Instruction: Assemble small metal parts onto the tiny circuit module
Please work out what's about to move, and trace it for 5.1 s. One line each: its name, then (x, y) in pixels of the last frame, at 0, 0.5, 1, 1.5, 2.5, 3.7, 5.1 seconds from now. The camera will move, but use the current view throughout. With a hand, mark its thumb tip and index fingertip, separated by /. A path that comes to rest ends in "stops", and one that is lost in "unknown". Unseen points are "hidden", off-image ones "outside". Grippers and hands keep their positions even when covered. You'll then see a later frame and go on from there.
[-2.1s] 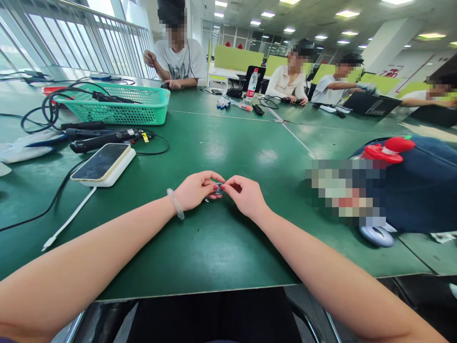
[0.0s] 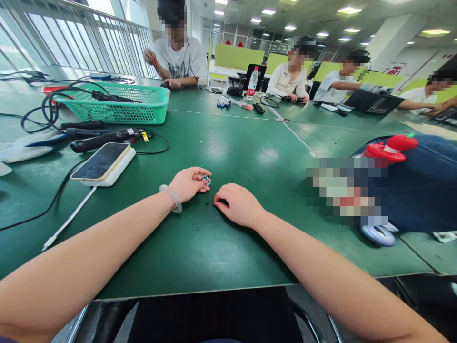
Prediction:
tiny blue circuit module: (206, 180) (212, 182) (219, 191) stops
left hand: (209, 185)/(211, 177) (215, 188)/(211, 180) (223, 198)/(218, 189) (222, 196)/(218, 187) (218, 196)/(214, 189) (219, 198)/(215, 190) (223, 200)/(217, 192)
right hand: (215, 203)/(217, 207) (226, 187)/(228, 191) (222, 188)/(223, 190) (225, 189)/(222, 191) (239, 191)/(238, 195) (239, 191)/(238, 197) (221, 191)/(223, 192)

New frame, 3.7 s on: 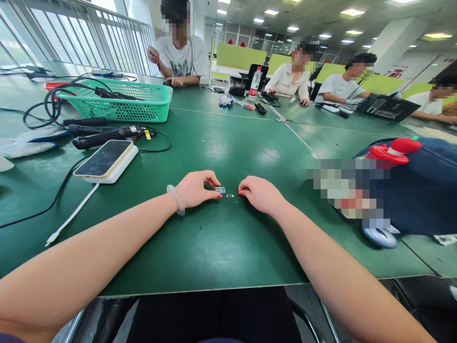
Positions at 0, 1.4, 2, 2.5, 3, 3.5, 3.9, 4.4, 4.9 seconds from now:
tiny blue circuit module: (220, 190) (221, 192) (211, 181) (216, 182) (221, 185) (221, 182) (220, 182) (220, 183) (220, 188)
left hand: (222, 196)/(218, 188) (227, 199)/(220, 191) (214, 184)/(210, 180) (218, 187)/(214, 182) (224, 191)/(219, 184) (224, 186)/(217, 181) (223, 188)/(217, 182) (223, 187)/(218, 182) (222, 194)/(218, 186)
right hand: (241, 191)/(241, 196) (224, 190)/(226, 190) (211, 208)/(209, 206) (227, 189)/(223, 189) (227, 185)/(225, 186) (232, 185)/(225, 180) (229, 196)/(229, 199) (225, 196)/(227, 199) (234, 192)/(232, 197)

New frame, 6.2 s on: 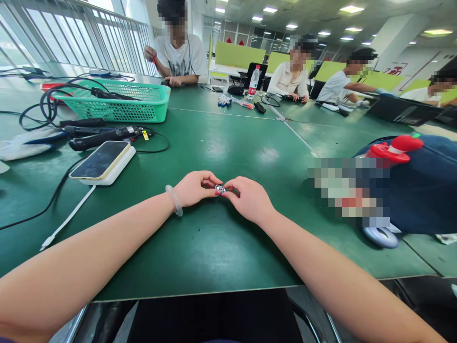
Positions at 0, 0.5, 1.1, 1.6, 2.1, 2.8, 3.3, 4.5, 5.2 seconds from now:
tiny blue circuit module: (220, 189) (212, 183) hidden hidden hidden hidden hidden hidden hidden
tiny blue circuit module: hidden hidden hidden hidden hidden (214, 176) (209, 176) (220, 187) (222, 187)
left hand: (222, 194)/(221, 185) (216, 187)/(218, 181) (144, 168)/(142, 164) (153, 157)/(153, 158) (219, 178)/(223, 176) (218, 176)/(220, 175) (213, 177)/(213, 176) (222, 193)/(224, 184) (224, 196)/(227, 184)
right hand: (223, 192)/(223, 191) (217, 193)/(221, 189) (232, 184)/(229, 184) (233, 185)/(230, 185) (227, 191)/(222, 189) (223, 199)/(221, 200) (227, 192)/(224, 192) (227, 187)/(223, 189) (228, 186)/(225, 185)

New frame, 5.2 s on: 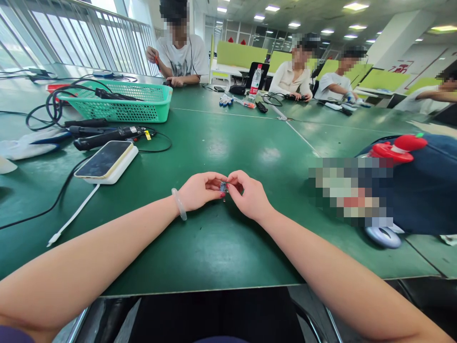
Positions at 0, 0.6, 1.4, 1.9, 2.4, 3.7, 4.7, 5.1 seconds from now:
tiny blue circuit module: (224, 187) (225, 187) (216, 183) (208, 177) (217, 184) (217, 178) (221, 185) (221, 184)
left hand: (226, 196)/(229, 183) (225, 196)/(230, 180) (223, 186)/(226, 176) (215, 179)/(217, 176) (219, 188)/(222, 180) (221, 183)/(219, 175) (226, 194)/(221, 185) (225, 190)/(222, 182)
right hand: (230, 186)/(227, 185) (230, 185)/(225, 182) (233, 184)/(226, 179) (225, 199)/(225, 203) (230, 187)/(227, 193) (216, 196)/(212, 194) (225, 184)/(225, 187) (227, 183)/(226, 185)

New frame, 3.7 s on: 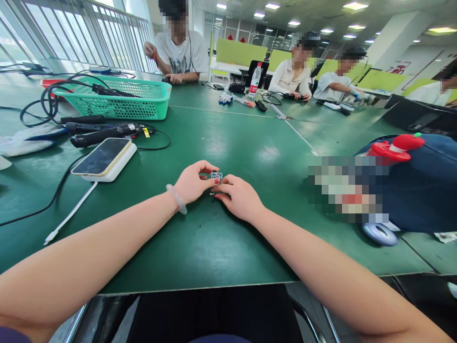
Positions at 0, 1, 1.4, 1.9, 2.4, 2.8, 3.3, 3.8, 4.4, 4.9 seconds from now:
tiny blue circuit module: (216, 176) (220, 183) (220, 182) (215, 178) (218, 180) (218, 180) (217, 177) (218, 180) (218, 181) (220, 187)
left hand: (220, 180)/(218, 173) (226, 192)/(220, 183) (225, 188)/(221, 180) (220, 184)/(215, 176) (224, 188)/(218, 178) (222, 189)/(218, 179) (222, 186)/(219, 177) (221, 187)/(219, 178) (221, 190)/(220, 180) (222, 196)/(221, 186)
right hand: (215, 194)/(211, 192) (224, 182)/(224, 184) (226, 181)/(226, 183) (221, 191)/(219, 194) (227, 183)/(226, 185) (225, 183)/(226, 185) (231, 180)/(227, 182) (229, 199)/(231, 202) (238, 193)/(234, 195) (240, 187)/(237, 193)

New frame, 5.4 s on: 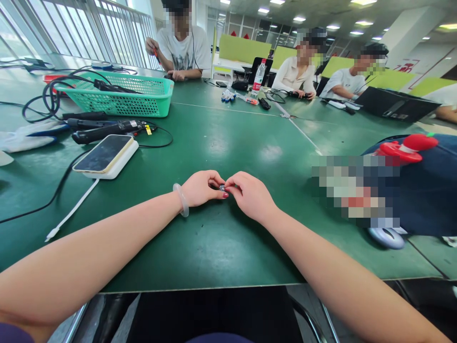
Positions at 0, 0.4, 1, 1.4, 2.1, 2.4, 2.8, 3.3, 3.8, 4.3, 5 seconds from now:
left hand: (228, 197)/(223, 188) (228, 196)/(223, 187) (228, 191)/(226, 183) (230, 188)/(230, 181) (159, 165)/(158, 166) (157, 165)/(156, 163) (155, 162)/(154, 161) (192, 166)/(196, 167) (220, 163)/(219, 160) (224, 167)/(223, 168) (220, 179)/(222, 165)
right hand: (229, 187)/(226, 190) (229, 185)/(226, 189) (231, 186)/(229, 184) (224, 188)/(228, 187) (238, 175)/(237, 181) (238, 176)/(237, 182) (236, 174)/(236, 182) (243, 158)/(236, 169) (221, 188)/(218, 171) (227, 183)/(218, 187) (233, 174)/(227, 171)

